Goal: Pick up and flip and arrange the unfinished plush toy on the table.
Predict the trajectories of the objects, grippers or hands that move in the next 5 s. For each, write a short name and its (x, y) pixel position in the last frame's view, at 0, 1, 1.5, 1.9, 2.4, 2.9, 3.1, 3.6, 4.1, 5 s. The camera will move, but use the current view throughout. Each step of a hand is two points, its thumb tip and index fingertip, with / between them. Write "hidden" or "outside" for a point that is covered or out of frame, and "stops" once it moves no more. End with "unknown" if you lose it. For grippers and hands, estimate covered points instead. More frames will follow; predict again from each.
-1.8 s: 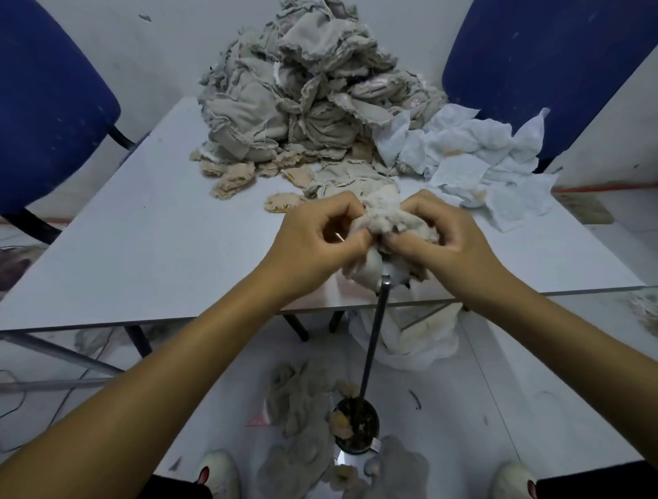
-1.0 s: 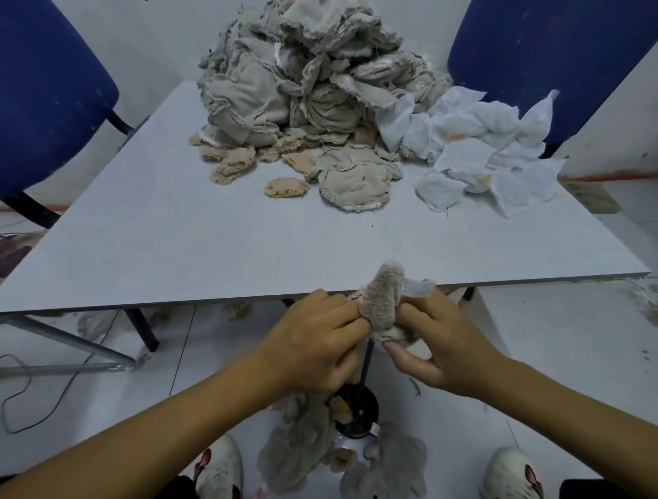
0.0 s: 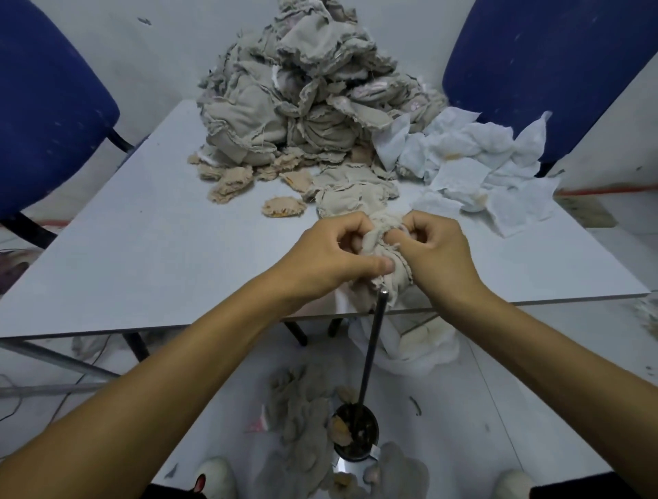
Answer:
beige plush toy skin with pink hat: (382, 257) (349, 257) (378, 261) (369, 254) (371, 256) (380, 251) (367, 254) (372, 250) (358, 255) (387, 237)
left hand: (388, 270)/(371, 257) (347, 245)/(341, 248) (371, 258)/(371, 253) (362, 254)/(359, 254) (367, 257)/(362, 264) (382, 283)/(373, 270) (363, 273)/(358, 267) (357, 268)/(356, 270) (347, 267)/(344, 269) (346, 283)/(348, 291)
right hand: (385, 236)/(403, 251) (361, 245)/(368, 257) (380, 250)/(397, 261) (374, 255)/(378, 261) (373, 257)/(387, 264) (385, 260)/(400, 268) (371, 255)/(380, 270) (367, 272)/(388, 278) (357, 276)/(366, 276) (398, 283)/(407, 285)

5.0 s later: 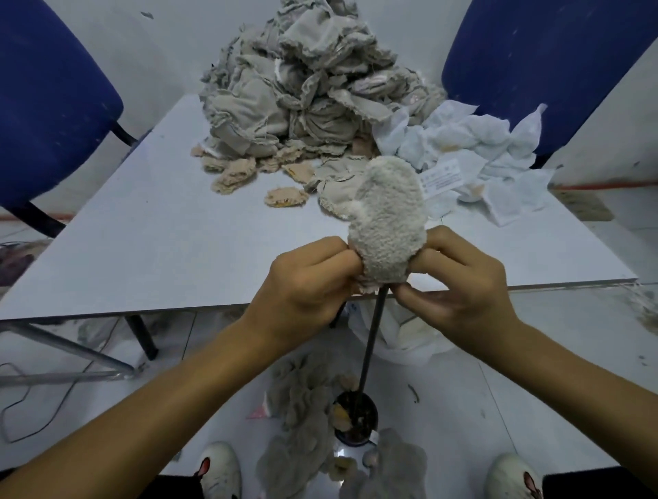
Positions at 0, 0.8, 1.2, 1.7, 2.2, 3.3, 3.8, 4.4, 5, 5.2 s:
beige plush toy skin with pink hat: (387, 221) (373, 211) (361, 214) (366, 233) (362, 234) (373, 197) (389, 258) (380, 289) (382, 303) (376, 301)
left hand: (347, 265)/(349, 273) (366, 246)/(358, 227) (345, 227)/(343, 230) (355, 234)/(357, 242) (351, 233)/(348, 235) (365, 238)/(358, 245) (367, 295)/(362, 297) (383, 316)/(388, 259) (399, 335)/(373, 290) (387, 332)/(386, 289)
right hand: (396, 265)/(405, 267) (379, 233)/(395, 233) (355, 248)/(369, 238) (363, 238)/(381, 244) (360, 256)/(366, 251) (388, 235)/(394, 232) (402, 288)/(419, 309) (394, 296)/(389, 297) (375, 344)/(379, 326) (374, 334)/(377, 326)

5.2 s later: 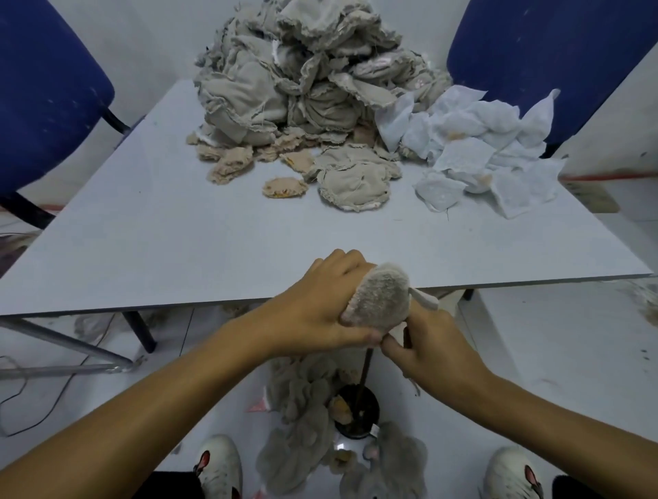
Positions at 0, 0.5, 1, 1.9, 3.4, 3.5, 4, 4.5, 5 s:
beige plush toy skin with pink hat: (379, 297) (387, 295) (394, 284) (381, 289) (405, 212) (398, 208) (363, 220) (359, 253) (363, 264)
left hand: (391, 331)/(391, 285) (394, 350)/(414, 263) (402, 300)/(421, 249) (385, 323)/(371, 285) (355, 211)/(366, 201) (331, 191)/(333, 192) (312, 203)/(330, 190) (349, 225)/(358, 221) (364, 242)/(363, 236)
right hand: (377, 331)/(380, 323) (380, 324)/(392, 355) (401, 281)/(404, 266) (394, 275)/(386, 239) (429, 202)/(428, 195) (441, 200)/(451, 184) (399, 223)/(386, 185) (395, 241)/(373, 236) (364, 242)/(369, 251)

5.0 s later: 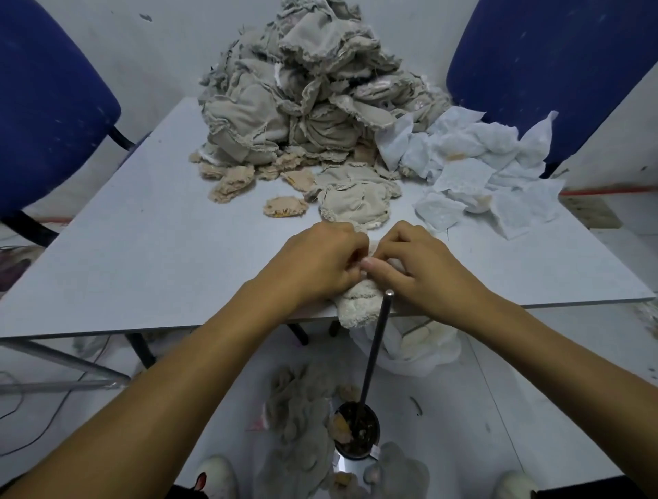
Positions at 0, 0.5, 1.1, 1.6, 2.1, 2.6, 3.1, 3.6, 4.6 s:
beige plush toy skin with pink hat: (362, 286) (368, 287) (393, 284) (381, 314) (384, 326) (380, 326) (380, 327) (383, 311) (376, 310)
left hand: (363, 264)/(362, 258) (364, 252)/(350, 246) (371, 278)/(352, 279) (388, 342)/(383, 310) (385, 341)/(374, 315) (382, 348)/(394, 322) (386, 342)/(363, 325) (391, 315)/(393, 290) (376, 308)/(395, 254)
right hand: (363, 265)/(369, 273) (378, 266)/(379, 255) (406, 292)/(401, 286) (392, 292)/(398, 256) (401, 310)/(416, 312) (406, 316)/(417, 329) (413, 316)/(422, 326) (409, 294)/(409, 298) (399, 298)/(397, 295)

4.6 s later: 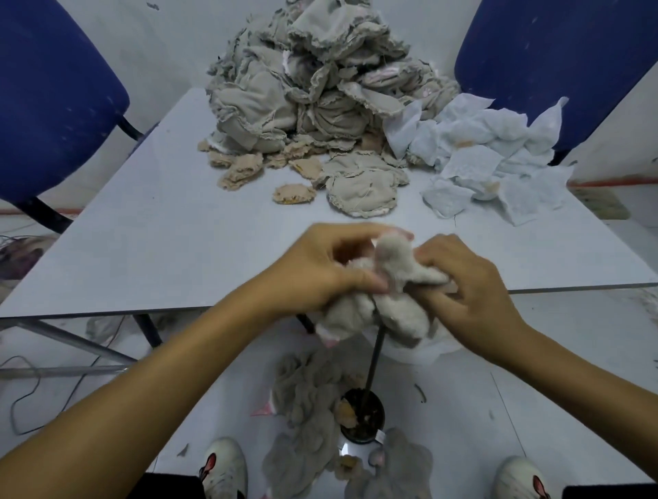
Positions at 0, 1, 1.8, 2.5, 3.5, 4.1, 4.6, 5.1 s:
beige plush toy skin with pink hat: (385, 290) (372, 273) (367, 283) (390, 306) (381, 246) (394, 247) (372, 269) (358, 265)
small white fabric piece: (446, 199) (446, 199) (446, 199) (446, 199) (446, 199) (443, 194) (419, 207) (401, 226)
left hand: (385, 287)/(404, 235) (357, 259)/(356, 236) (363, 283)/(355, 266) (383, 331)/(395, 309) (351, 213)/(368, 201) (385, 219)/(386, 218) (379, 226)/(389, 222) (372, 219)/(379, 210)
right hand: (407, 278)/(405, 276) (399, 318)/(380, 209) (417, 304)/(377, 247) (389, 318)/(410, 311) (398, 221)/(396, 198) (434, 201)/(433, 193) (391, 220)/(406, 208) (383, 240)/(377, 222)

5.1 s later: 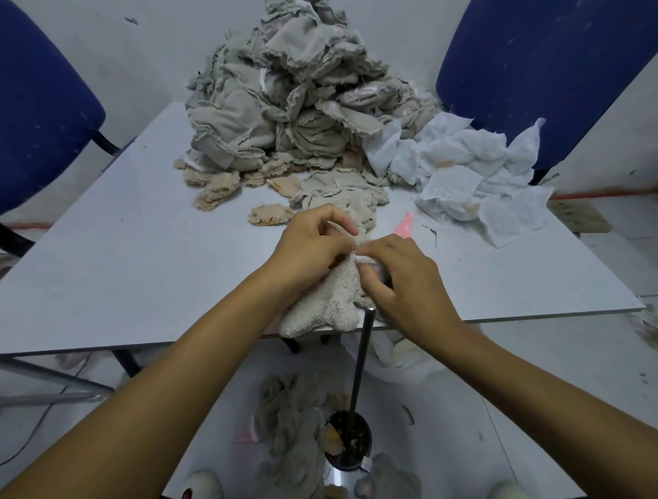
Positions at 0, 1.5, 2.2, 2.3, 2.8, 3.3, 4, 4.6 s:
beige plush toy skin with pink hat: (334, 293) (329, 295) (334, 294) (334, 293) (339, 290) (347, 279) (359, 272) (370, 247)
small white fabric piece: (370, 263) (353, 272) (361, 268) (359, 268) (365, 267) hidden hidden hidden
left hand: (349, 244)/(355, 236) (347, 241)/(352, 236) (349, 239)/(354, 233) (346, 237)/(353, 232) (345, 235)/(355, 232) (346, 262)/(360, 204) (346, 243)/(364, 202) (369, 226)/(372, 168)
right hand: (360, 267)/(354, 248) (348, 269)/(347, 255) (349, 272)/(361, 236) (352, 268)/(351, 249) (354, 260)/(349, 248) (352, 269)/(348, 214) (374, 267)/(355, 214) (395, 216)/(397, 136)

